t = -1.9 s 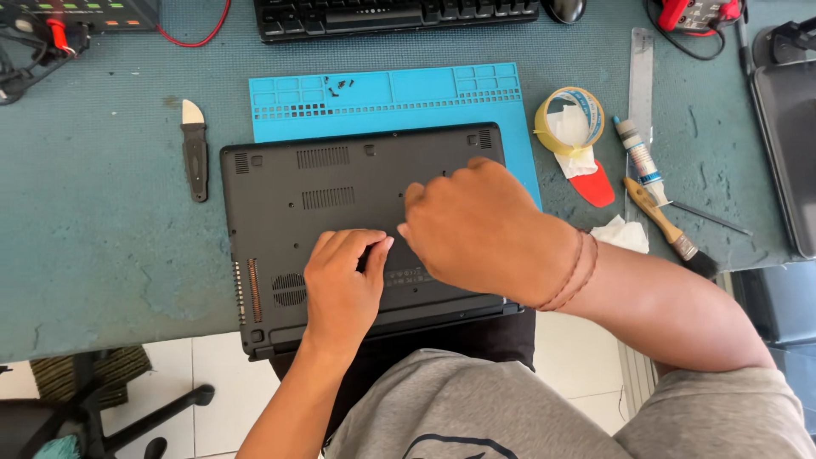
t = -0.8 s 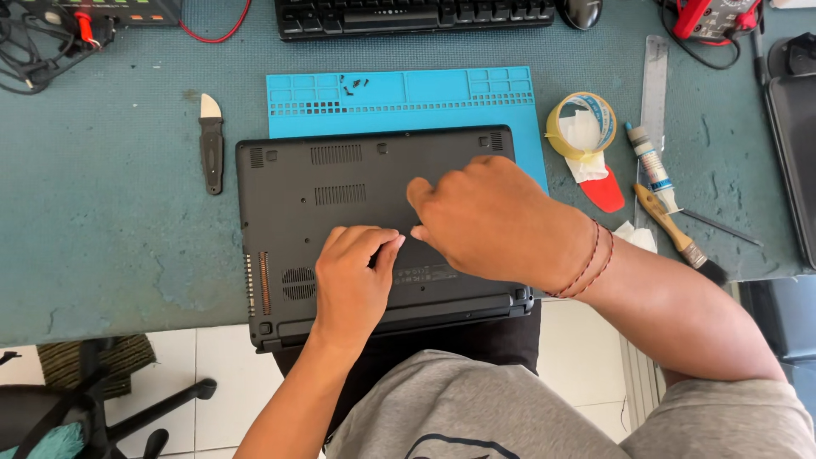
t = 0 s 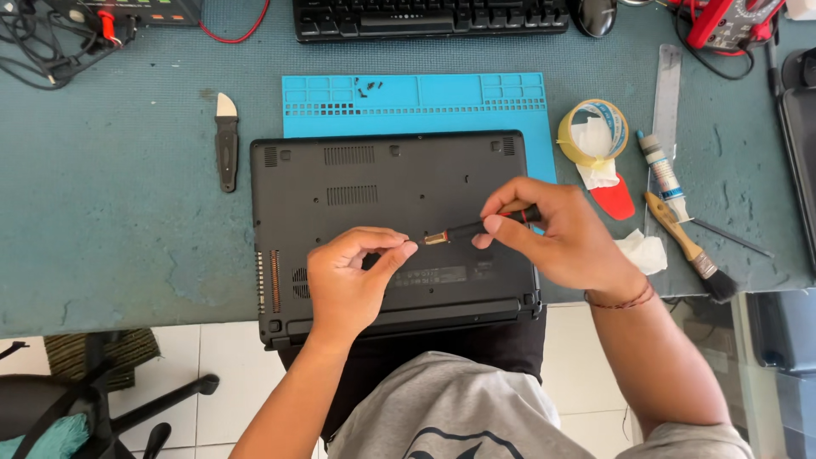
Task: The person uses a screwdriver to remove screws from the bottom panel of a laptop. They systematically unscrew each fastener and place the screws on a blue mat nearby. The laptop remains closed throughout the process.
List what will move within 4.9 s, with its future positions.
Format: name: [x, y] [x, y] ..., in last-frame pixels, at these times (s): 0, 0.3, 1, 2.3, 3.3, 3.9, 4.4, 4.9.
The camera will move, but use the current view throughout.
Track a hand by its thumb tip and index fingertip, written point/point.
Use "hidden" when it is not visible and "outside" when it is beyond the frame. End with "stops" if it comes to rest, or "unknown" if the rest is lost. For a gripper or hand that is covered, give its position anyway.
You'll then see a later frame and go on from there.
black and red screwdriver: [478, 228] [471, 238] [477, 240] [494, 254] [576, 153] [565, 160] [552, 169] [547, 171]
left hand: [413, 246]/[401, 241] [433, 246]/[432, 255] [425, 258]/[425, 250] [424, 256]/[424, 269] [561, 141]/[517, 178] [561, 147]/[528, 191] [499, 170]/[533, 157] [517, 209]/[522, 152]
right hand: [490, 225]/[478, 220] [478, 231]/[467, 231] [490, 229]/[483, 233] [501, 261]/[501, 239] [588, 151]/[591, 143] [568, 159]/[574, 157] [554, 174]/[582, 158] [546, 176]/[577, 151]

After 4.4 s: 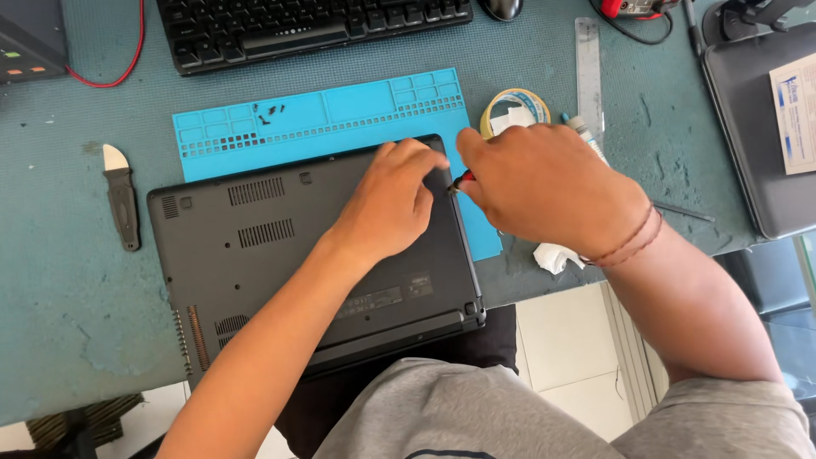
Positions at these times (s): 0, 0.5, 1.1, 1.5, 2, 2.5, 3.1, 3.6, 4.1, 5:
left hand: [413, 187]/[447, 167] [443, 221]/[439, 162] stops
right hand: [466, 186]/[492, 164] [458, 189]/[487, 157] [467, 180]/[485, 149] [470, 187]/[486, 163] [469, 182]/[483, 148] [456, 179]/[499, 149] [461, 174]/[505, 164] [466, 185]/[485, 166] [458, 171]/[504, 163] [479, 188]/[484, 172]

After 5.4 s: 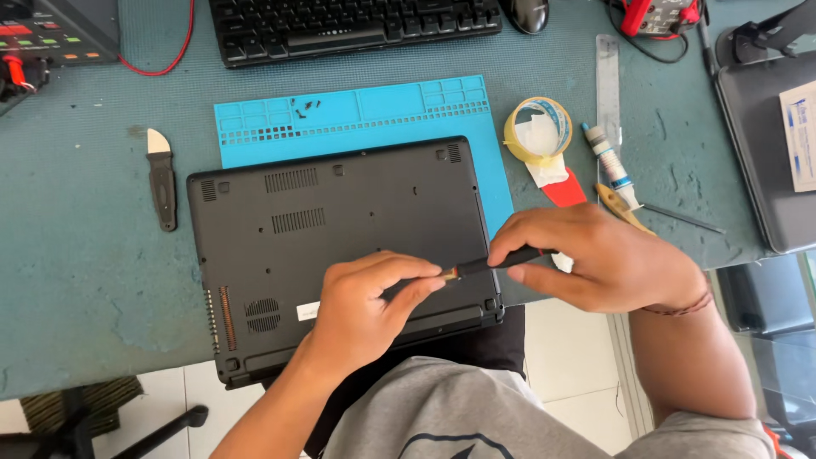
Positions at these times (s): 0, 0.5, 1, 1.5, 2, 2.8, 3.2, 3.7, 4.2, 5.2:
black and red screwdriver: [487, 264] [476, 297] [467, 293] [482, 290] [473, 283] [461, 276] [446, 270] [387, 199] [372, 199] hidden
left hand: [438, 280]/[434, 272] [388, 317]/[374, 306] [376, 289]/[388, 263] [404, 310]/[419, 298] [386, 292]/[384, 273] [385, 292]/[384, 278] [381, 294]/[374, 279] [366, 258]/[355, 206] [378, 266]/[358, 213] [380, 267]/[356, 213]
right hand: [517, 272]/[496, 261] [505, 297]/[494, 285] [494, 298]/[486, 283] [511, 292]/[502, 278] [502, 284]/[492, 277] [482, 262]/[472, 266] [466, 275]/[456, 259] [378, 199]/[389, 192] [365, 206]/[369, 195] [365, 200]/[393, 189]

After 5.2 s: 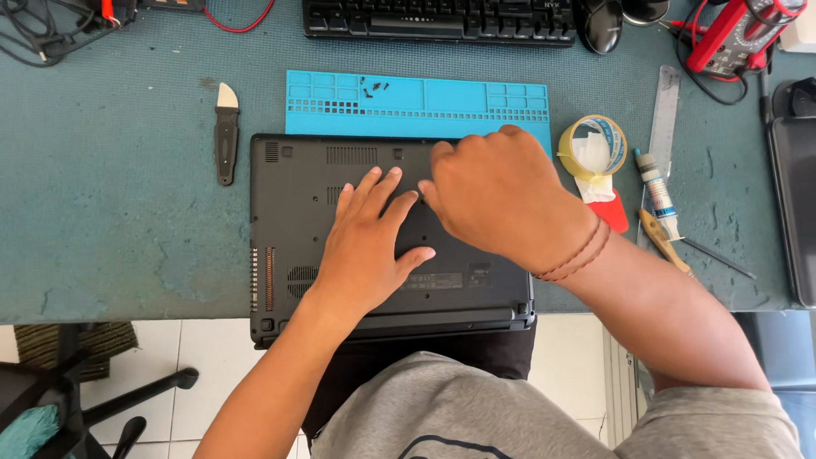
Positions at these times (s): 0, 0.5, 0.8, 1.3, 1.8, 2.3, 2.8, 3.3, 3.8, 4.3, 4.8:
left hand: [428, 252]/[412, 196] [428, 251]/[412, 195] [427, 251]/[412, 196] [429, 250]/[415, 199] [423, 237]/[413, 201] stops
right hand: [436, 183]/[461, 177] [436, 198]/[449, 181] [432, 197]/[439, 181] [434, 194]/[445, 170] [439, 199]/[443, 172] [435, 201]/[445, 176] [432, 188]/[450, 177] [433, 185]/[469, 185] [433, 187]/[449, 175] [429, 186]/[459, 184] [433, 183]/[458, 186]

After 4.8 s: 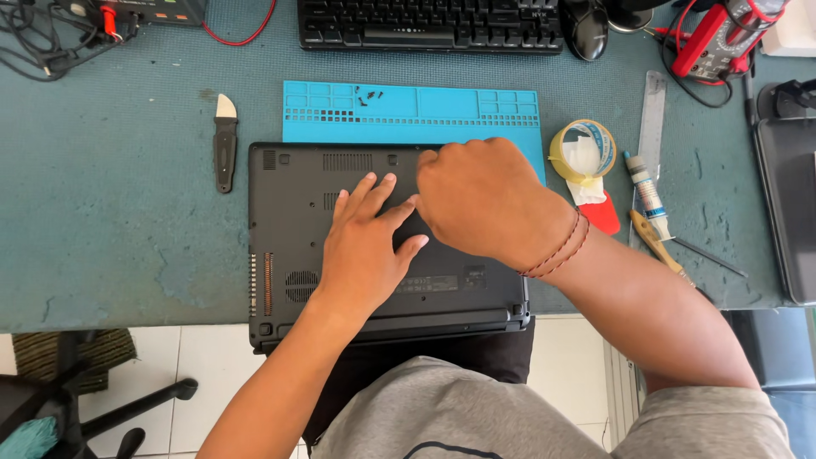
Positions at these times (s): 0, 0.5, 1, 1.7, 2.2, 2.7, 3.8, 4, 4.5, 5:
black and red screwdriver: hidden hidden [420, 200] [489, 177] [480, 222] [478, 227] [407, 99] [408, 104] [448, 167] [453, 242]
bunch of small black screws: [371, 96] [371, 96] [371, 96] [371, 96] [371, 96] hidden hidden hidden [421, 168] [425, 242]
left hand: [420, 239]/[410, 205] [421, 238]/[411, 205] [420, 238]/[410, 205] [418, 238]/[408, 204] [355, 110]/[355, 100] [372, 102]/[371, 100] [361, 94]/[371, 89] [377, 99]/[378, 107] [378, 192]/[393, 155] [378, 254]/[379, 241]
right hand: [428, 186]/[452, 189] [423, 208]/[435, 185] [427, 202]/[443, 181] [495, 180]/[497, 163] [486, 232]/[492, 218] [486, 235]/[489, 222] [411, 92]/[414, 94] [413, 96]/[416, 99] [460, 159]/[459, 160] [468, 237]/[468, 232]

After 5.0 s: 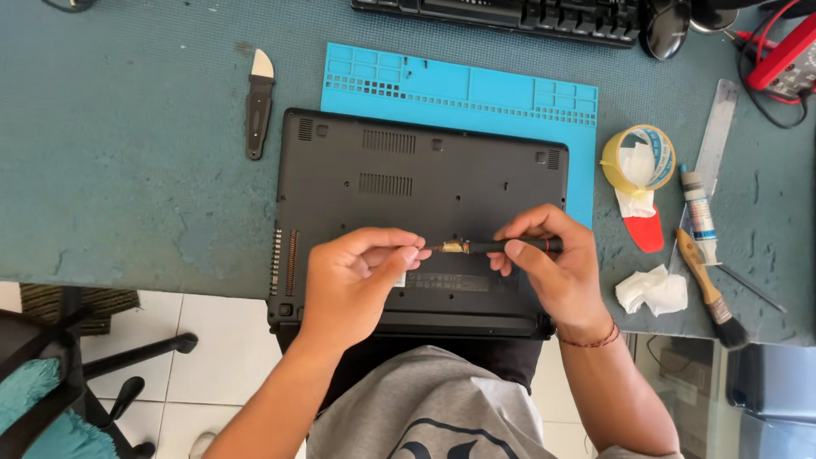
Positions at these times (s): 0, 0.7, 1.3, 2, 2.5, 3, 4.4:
black and red screwdriver: [491, 246] [476, 283] [391, 191] [340, 174] [344, 165] [332, 184] hidden
bunch of small black screws: [459, 241] [445, 295] [357, 193] hidden hidden hidden hidden
left hand: [413, 251]/[415, 237] [404, 301]/[401, 289] [306, 181]/[334, 164] [274, 192]/[309, 217] [293, 181]/[344, 163] [333, 199]/[340, 180] [334, 210]/[342, 182]
right hand: [509, 242]/[509, 237] [488, 288]/[496, 276] [391, 188]/[394, 189] [348, 177]/[344, 167] [325, 170]/[368, 153] [329, 170]/[383, 166] [324, 178]/[358, 150]

